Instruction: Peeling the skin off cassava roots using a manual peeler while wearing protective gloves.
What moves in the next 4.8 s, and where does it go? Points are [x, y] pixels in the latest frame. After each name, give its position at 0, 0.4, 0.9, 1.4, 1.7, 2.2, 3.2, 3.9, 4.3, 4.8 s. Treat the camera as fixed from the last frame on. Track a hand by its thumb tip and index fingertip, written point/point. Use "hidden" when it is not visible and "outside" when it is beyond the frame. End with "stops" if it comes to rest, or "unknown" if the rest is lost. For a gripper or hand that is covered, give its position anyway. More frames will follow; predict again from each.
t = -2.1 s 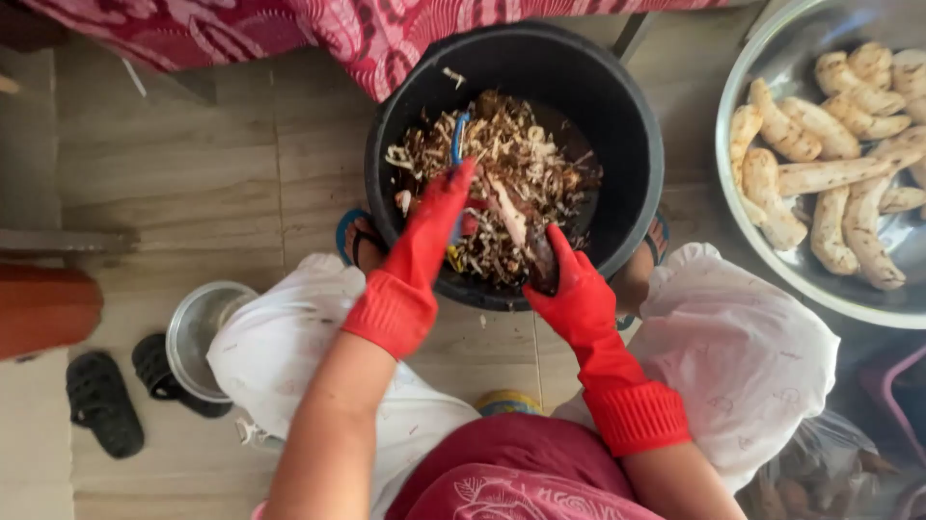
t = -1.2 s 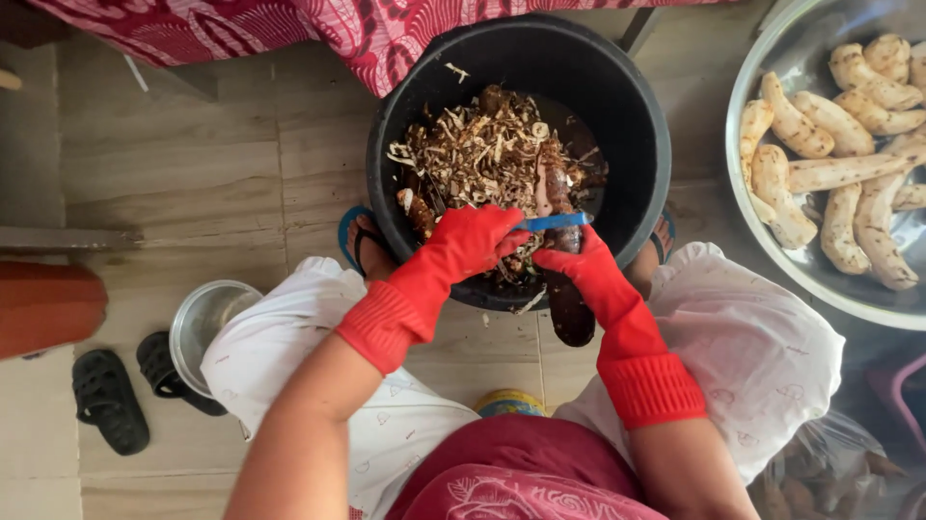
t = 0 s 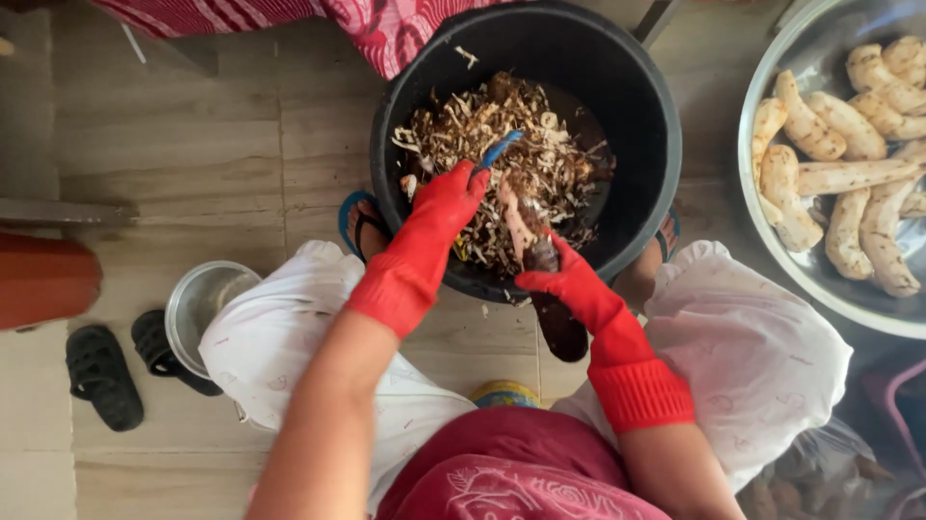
blue vegetable peeler: [489, 157] [476, 147] [485, 161] [488, 166] [480, 173] [470, 165] [476, 189] [437, 176] [475, 204] [440, 152]
long cassava root: [541, 264] [532, 265] [540, 264] [530, 256] [535, 258] [531, 252] [524, 260] [518, 256] [522, 261] [514, 253]
left hand: [484, 170]/[471, 164] [473, 165]/[462, 161] [474, 181]/[466, 178] [479, 184]/[465, 186] [473, 189]/[457, 194] [467, 187]/[451, 190] [474, 206]/[450, 205] [433, 204]/[417, 193] [472, 215]/[452, 214] [472, 184]/[462, 180]

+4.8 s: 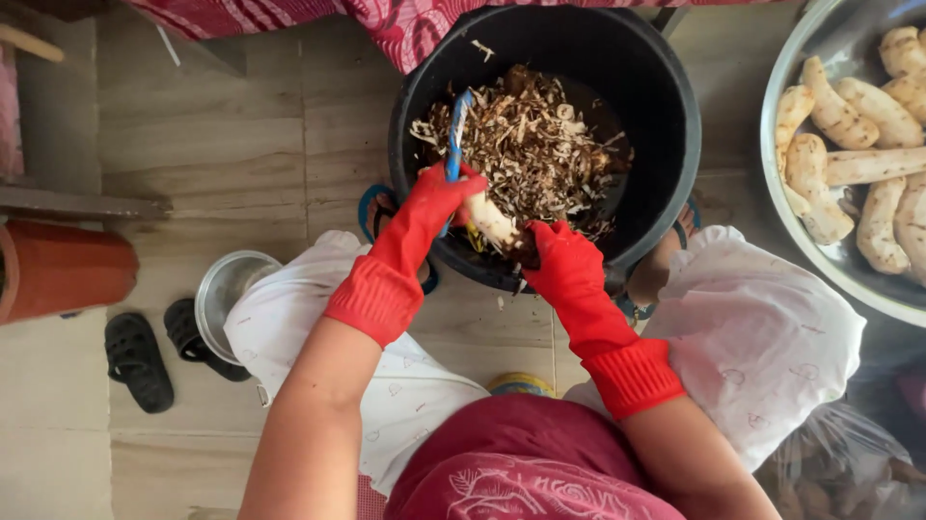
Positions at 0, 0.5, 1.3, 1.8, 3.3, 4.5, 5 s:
blue vegetable peeler: [454, 152] [519, 106] [524, 232] [489, 194] [471, 226] [533, 245] [503, 201]
long cassava root: [524, 251] [527, 247] [542, 255] [538, 256] [522, 219] [537, 236] [546, 242]
left hand: [484, 183]/[475, 180] [530, 143]/[516, 124] [513, 244]/[497, 236] [480, 215]/[468, 210] [498, 225]/[485, 225] [522, 261]/[518, 246] [502, 209]/[491, 211]
right hand: [528, 273]/[529, 230] [505, 274]/[511, 234] [510, 268]/[532, 237] [511, 270]/[528, 239] [525, 225]/[528, 225] [539, 239]/[542, 243] [557, 249]/[567, 255]

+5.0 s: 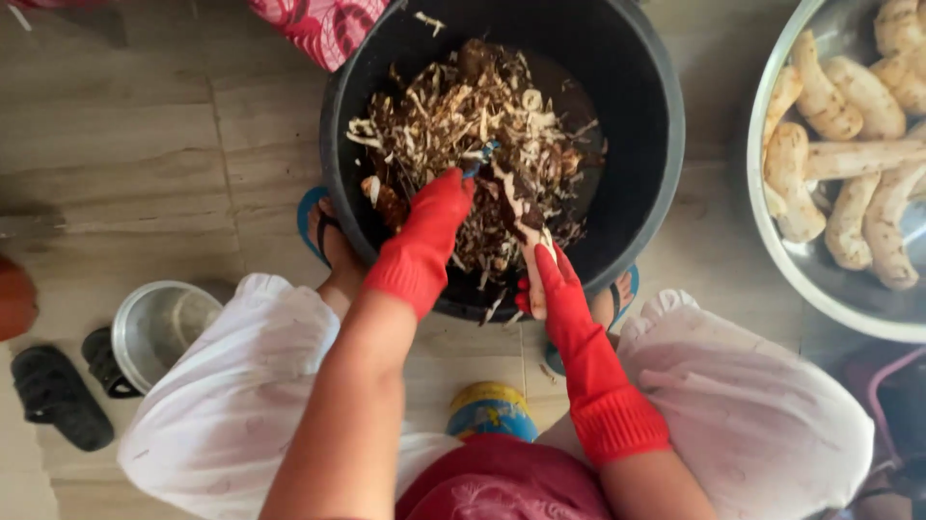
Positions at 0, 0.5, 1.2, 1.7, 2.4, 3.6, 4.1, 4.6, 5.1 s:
blue vegetable peeler: [475, 166] [452, 190] [449, 188] [451, 185] [457, 192] [494, 239] [501, 246] [493, 201] [505, 233]
left hand: [473, 178]/[461, 177] [449, 210]/[440, 211] [452, 207]/[446, 220] [448, 202]/[437, 206] [458, 214]/[449, 223] [474, 260]/[466, 259] [484, 265]/[473, 258] [486, 228]/[477, 223] [495, 255]/[485, 246]
right hand: [539, 245]/[551, 241] [525, 261]/[532, 251] [538, 249]/[528, 258] [544, 244]/[522, 270] [535, 255]/[543, 251] [544, 254]/[528, 272] [552, 254]/[532, 269] [534, 247]/[562, 224] [565, 240]/[582, 231]

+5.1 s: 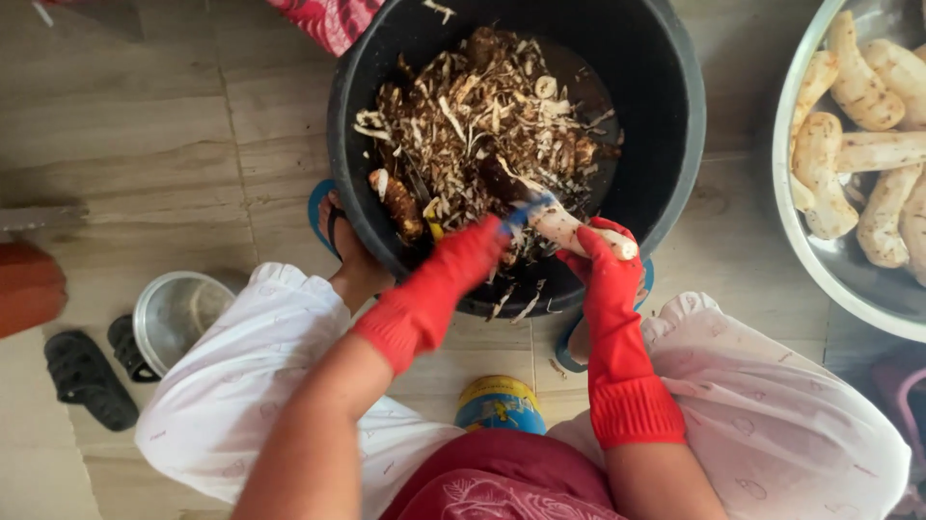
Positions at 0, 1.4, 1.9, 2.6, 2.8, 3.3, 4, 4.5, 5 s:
blue vegetable peeler: [518, 218] [456, 171] [475, 166] [464, 159] [527, 221] [525, 223] [500, 191] [524, 223] [477, 162]
long cassava root: [553, 215] [532, 211] [526, 215] [547, 213] [547, 210] [548, 217] [548, 219] [544, 212] [538, 210]
left hand: [507, 241]/[498, 232] [452, 186]/[439, 182] [464, 184]/[454, 182] [470, 187]/[460, 188] [509, 236]/[496, 235] [504, 235]/[498, 238] [486, 203]/[483, 201] [511, 244]/[497, 238] [479, 173]/[468, 178]
right hand: [581, 227]/[598, 218] [544, 247]/[563, 228] [530, 256]/[544, 238] [571, 234]/[590, 223] [579, 228]/[594, 222] [594, 230]/[601, 228] [599, 228]/[596, 232] [596, 235]/[591, 241] [568, 244]/[600, 227]

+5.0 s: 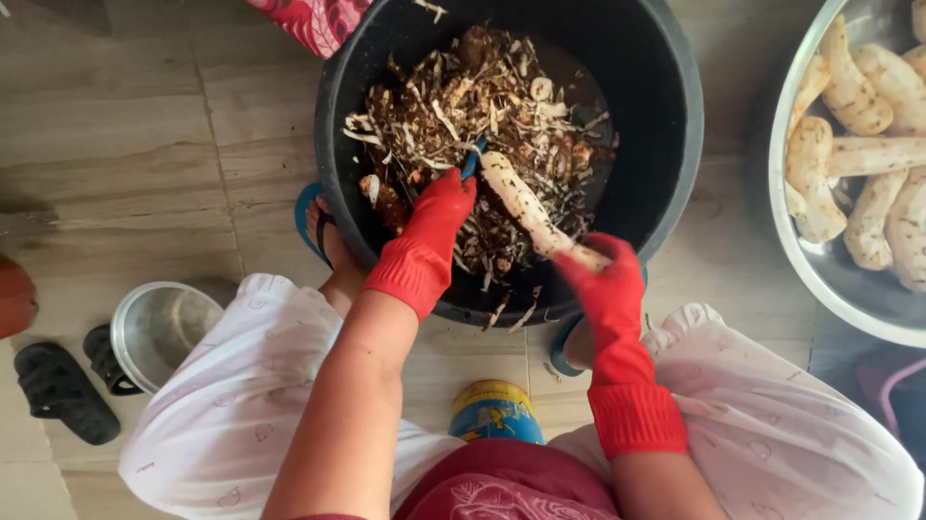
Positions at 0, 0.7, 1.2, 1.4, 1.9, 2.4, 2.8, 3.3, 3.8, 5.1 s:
blue vegetable peeler: [470, 165] [493, 219] [494, 233] [462, 177] [494, 214] [521, 250] [520, 245] [497, 223] [458, 179] [474, 188]
long cassava root: [534, 218] [523, 245] [517, 242] [513, 243] [525, 245] stops
left hand: [472, 177]/[461, 181] [473, 236]/[459, 237] [482, 245]/[468, 239] [460, 185]/[448, 181] [476, 234]/[463, 229] [497, 262]/[486, 257] [498, 261]/[486, 253] [485, 238]/[473, 231] [460, 198]/[446, 198] [468, 210]/[456, 202]
right hand: [564, 255]/[597, 236] [511, 276]/[524, 267] [511, 275]/[524, 264] [509, 275]/[524, 262] [518, 266]/[534, 251] [533, 256]/[536, 257] [537, 248]/[535, 253] [531, 252]/[536, 246] [533, 262]/[532, 251] [521, 263]/[542, 243]

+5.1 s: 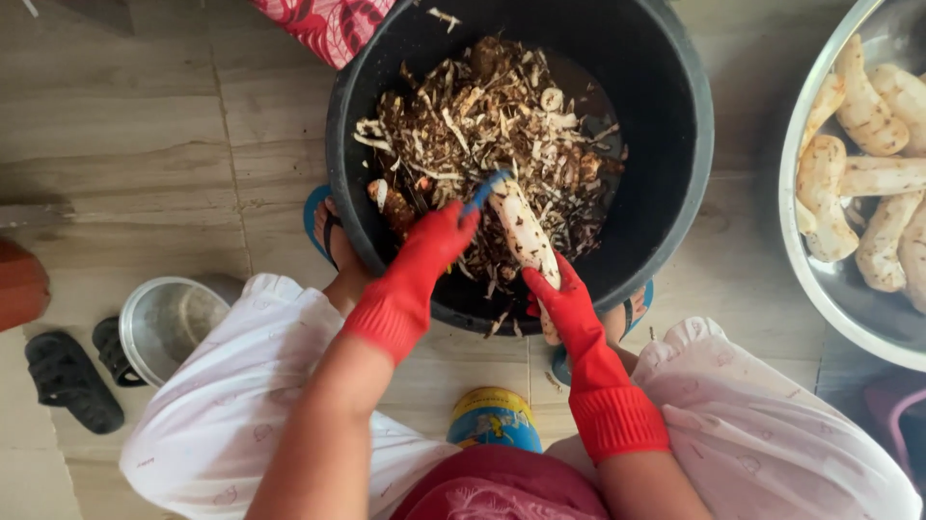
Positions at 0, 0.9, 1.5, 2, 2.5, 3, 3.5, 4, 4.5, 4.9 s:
blue vegetable peeler: [480, 195] [469, 182] [474, 159] [502, 201] [516, 209] [531, 230] [497, 209] [447, 144] [424, 177] [522, 250]
long cassava root: [532, 251] [530, 247] [542, 239] [561, 246] [588, 258] [587, 245] [559, 327] [549, 317] [515, 312] [550, 350]
left hand: [473, 217]/[462, 209] [468, 197]/[452, 198] [484, 196]/[472, 194] [500, 237]/[491, 218] [514, 251]/[504, 220] [514, 268]/[499, 231] [487, 247]/[473, 219] [446, 185]/[436, 150] [478, 216]/[472, 203] [475, 265]/[490, 257]
right hand: [525, 271]/[546, 252] [523, 270]/[545, 249] [552, 261]/[547, 261] [594, 261]/[561, 288] [642, 271]/[590, 290] [641, 258]/[583, 279] [572, 374]/[560, 311] [527, 373]/[577, 298] [493, 388]/[537, 323] [509, 358]/[548, 293]

